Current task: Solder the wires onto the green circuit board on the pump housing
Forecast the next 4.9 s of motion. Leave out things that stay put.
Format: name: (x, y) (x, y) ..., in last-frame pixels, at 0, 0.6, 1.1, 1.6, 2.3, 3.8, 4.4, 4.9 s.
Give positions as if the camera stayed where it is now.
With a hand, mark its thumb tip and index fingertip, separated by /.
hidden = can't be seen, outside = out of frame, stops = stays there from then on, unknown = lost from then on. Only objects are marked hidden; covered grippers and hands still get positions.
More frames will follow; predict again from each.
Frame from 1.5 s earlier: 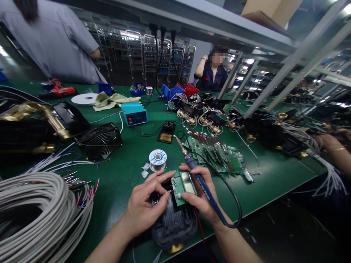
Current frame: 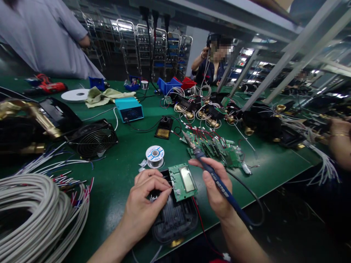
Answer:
blue soldering iron: (218, 183) (233, 177) (228, 178) (226, 178) (202, 180) (199, 180) stops
grey pump cable with thin wires: (156, 255) (156, 255) (156, 255) (157, 255) (156, 256) (117, 251) (146, 257) outside
left hand: (168, 186)/(168, 194) (168, 185)/(169, 194) (168, 186)/(168, 195) (168, 186)/(168, 195) (169, 186)/(169, 194) (96, 244)/(86, 239) (154, 230)/(152, 221) (158, 229)/(163, 225)
right hand: (203, 172)/(202, 159) (243, 167)/(226, 172) (235, 168)/(220, 174) (232, 168)/(219, 174) (185, 186)/(189, 166) stops

